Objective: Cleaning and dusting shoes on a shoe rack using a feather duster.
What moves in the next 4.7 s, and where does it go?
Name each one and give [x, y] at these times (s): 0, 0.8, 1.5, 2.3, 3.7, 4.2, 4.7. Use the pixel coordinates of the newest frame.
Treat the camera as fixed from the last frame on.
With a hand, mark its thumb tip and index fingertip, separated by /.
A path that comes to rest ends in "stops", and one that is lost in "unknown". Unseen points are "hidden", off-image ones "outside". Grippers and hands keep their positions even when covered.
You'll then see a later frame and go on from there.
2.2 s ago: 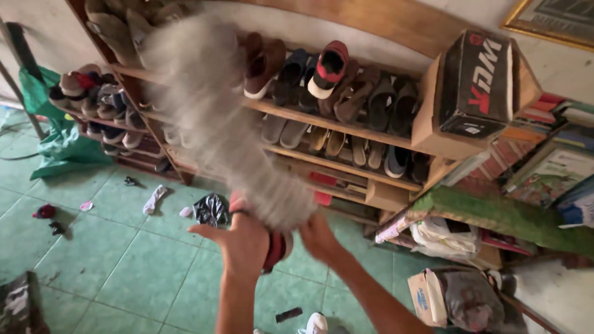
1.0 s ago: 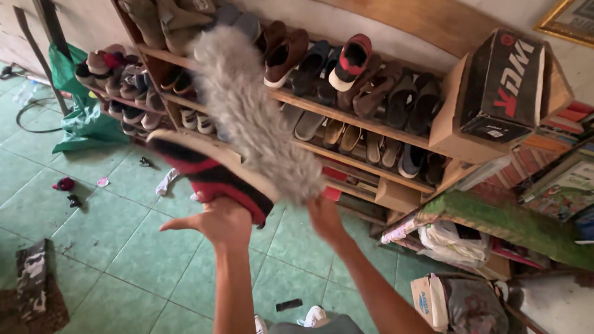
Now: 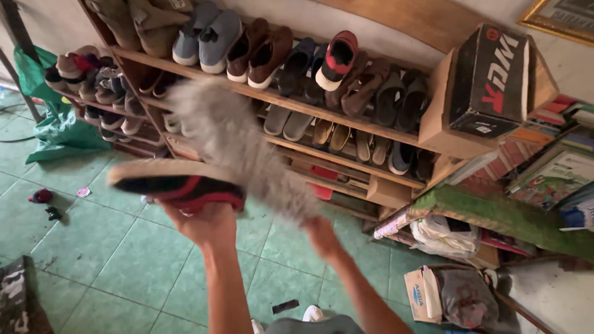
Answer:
gray fluffy duster: [251, 160] [265, 151] [233, 189] [264, 184] [253, 141] [300, 137] [263, 151]
red and black slip-on sneaker: [178, 186] [208, 228] [168, 278] [219, 235] [204, 200] [246, 185] [236, 204]
left hand: [158, 201]/[172, 172] [154, 192]/[221, 185] [153, 219]/[191, 233] [180, 236]/[200, 238] [260, 211]/[246, 181] [227, 203]/[240, 178] [227, 206]/[244, 191]
right hand: [305, 220]/[299, 218] [327, 212]/[326, 214] [302, 226]/[301, 231] [316, 213]/[310, 211] [301, 215]/[296, 212] [320, 216]/[316, 205] [309, 234]/[309, 230]

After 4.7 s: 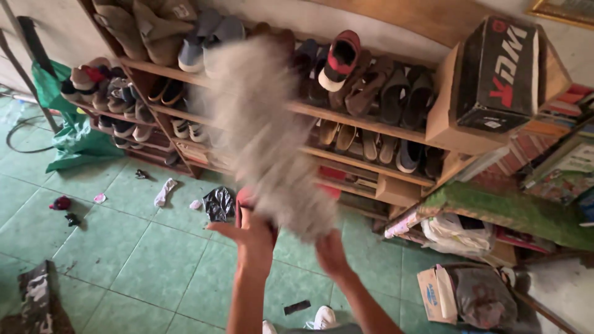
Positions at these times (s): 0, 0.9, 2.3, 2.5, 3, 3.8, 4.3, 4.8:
gray fluffy duster: [274, 153] [251, 185] [224, 187] [287, 161] [237, 158] [196, 182] [259, 161] [242, 151]
red and black slip-on sneaker: [249, 206] [207, 218] [174, 238] [215, 229] [216, 264] [256, 271] [256, 255] [233, 223]
left hand: [240, 208]/[256, 193] [144, 275]/[191, 207] [188, 221]/[201, 193] [175, 224]/[210, 193] [173, 216]/[214, 218] [216, 218]/[236, 218] [280, 245]/[259, 233] [268, 236]/[265, 242]
right hand: [322, 234]/[322, 230] [318, 237]/[316, 240] [303, 246]/[294, 229] [328, 218]/[322, 211] [330, 229]/[319, 220] [304, 231]/[294, 226] [320, 207]/[316, 206] [324, 205]/[315, 199]

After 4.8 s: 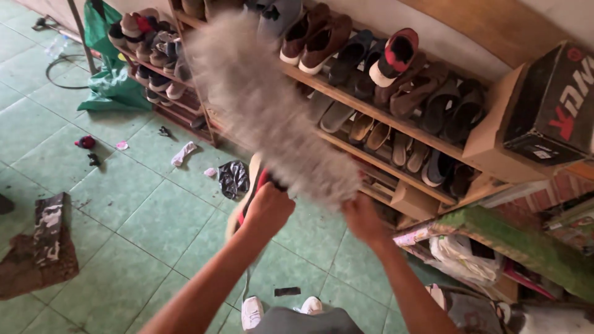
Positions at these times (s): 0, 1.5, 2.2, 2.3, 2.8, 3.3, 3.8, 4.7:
gray fluffy duster: [278, 125] [230, 122] [329, 132] [307, 118] [293, 151] [308, 122] [325, 127] [306, 113]
red and black slip-on sneaker: [252, 193] [249, 199] [259, 176] [250, 176] [278, 202] [279, 191] [262, 178] [262, 172]
left hand: [283, 214]/[279, 219] [285, 202]/[290, 196] [279, 197]/[274, 195] [275, 197]/[271, 196] [288, 221]/[290, 215] [288, 222]/[289, 218] [266, 171]/[262, 173] [299, 212]/[274, 171]
right hand: [346, 199]/[337, 190] [319, 190]/[317, 179] [357, 185]/[357, 193] [347, 199]/[344, 201] [331, 225]/[327, 229] [340, 204]/[331, 197] [349, 209]/[342, 221] [347, 187]/[342, 192]

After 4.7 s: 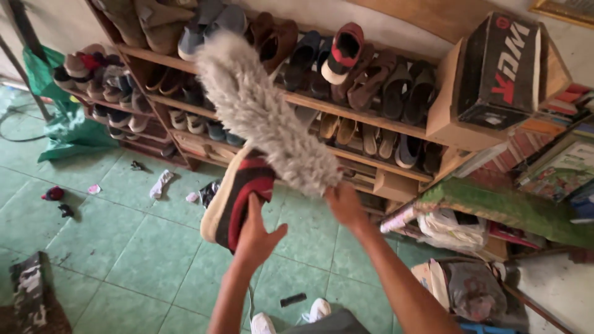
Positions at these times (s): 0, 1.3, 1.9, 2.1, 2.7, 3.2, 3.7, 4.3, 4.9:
gray fluffy duster: [269, 125] [204, 193] [305, 115] [268, 151] [233, 161] [235, 160] [229, 163] [308, 146] [218, 171]
red and black slip-on sneaker: [239, 195] [273, 168] [272, 190] [287, 223] [292, 231] [277, 225] [184, 192] [204, 182] [184, 206]
left hand: [285, 224]/[252, 190] [286, 226]/[270, 187] [262, 208]/[274, 191] [226, 194]/[263, 179] [208, 198]/[267, 190] [205, 205]/[243, 188] [176, 223]/[220, 178] [157, 227]/[198, 181] [191, 218]/[230, 185]
right hand: [327, 187]/[323, 193] [310, 209]/[300, 197] [341, 191]/[338, 194] [334, 211]/[326, 202] [336, 211]/[325, 205] [315, 217]/[311, 212] [308, 225]/[303, 215] [335, 210]/[335, 201] [303, 227]/[297, 228]

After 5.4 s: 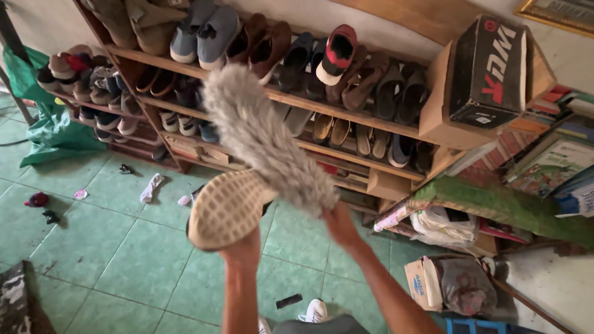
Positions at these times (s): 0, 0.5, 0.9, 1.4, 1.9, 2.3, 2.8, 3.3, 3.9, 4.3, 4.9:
gray fluffy duster: [269, 148] [280, 141] [271, 151] [237, 148] [204, 186] [231, 154] [256, 152] [269, 142] [308, 48] outside outside
red and black slip-on sneaker: [230, 209] [235, 236] [241, 228] [254, 245] [250, 261] [245, 254] [227, 238] [172, 199] [198, 69] [238, 25] [239, 23]
left hand: [211, 218]/[220, 196] [183, 198]/[233, 209] [215, 200]/[220, 196] [236, 201]/[238, 210] [235, 207]/[243, 198] [238, 203]/[240, 214] [221, 204]/[227, 211] [173, 201]/[188, 201] [193, 86]/[188, 77] [245, 5]/[239, 15] [337, 47]/[337, 55]
right hand: [322, 208]/[320, 211] [338, 208]/[338, 213] [332, 207]/[328, 211] [327, 218]/[315, 212] [319, 230]/[314, 218] [318, 221]/[309, 214] [313, 211]/[312, 216] [305, 194]/[302, 190] [338, 109]/[341, 113] [356, 40]/[361, 38] [378, 49]/[382, 52]

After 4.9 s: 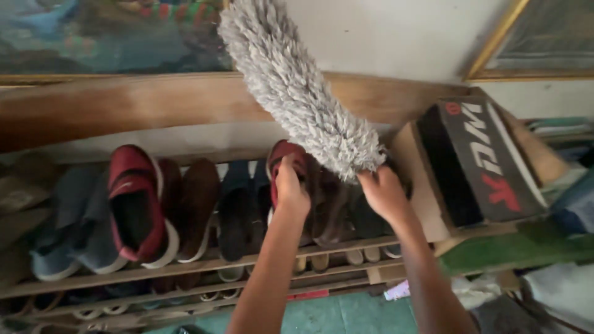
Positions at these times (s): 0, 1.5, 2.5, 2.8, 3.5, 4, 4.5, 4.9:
gray fluffy duster: [299, 102] outside outside outside outside [364, 311] [356, 323] outside
red and black slip-on sneaker: [288, 176] outside outside outside outside outside outside outside
left hand: [294, 156]/[298, 164] outside outside outside outside outside outside outside
right hand: [360, 168]/[362, 162] outside outside outside outside outside outside outside

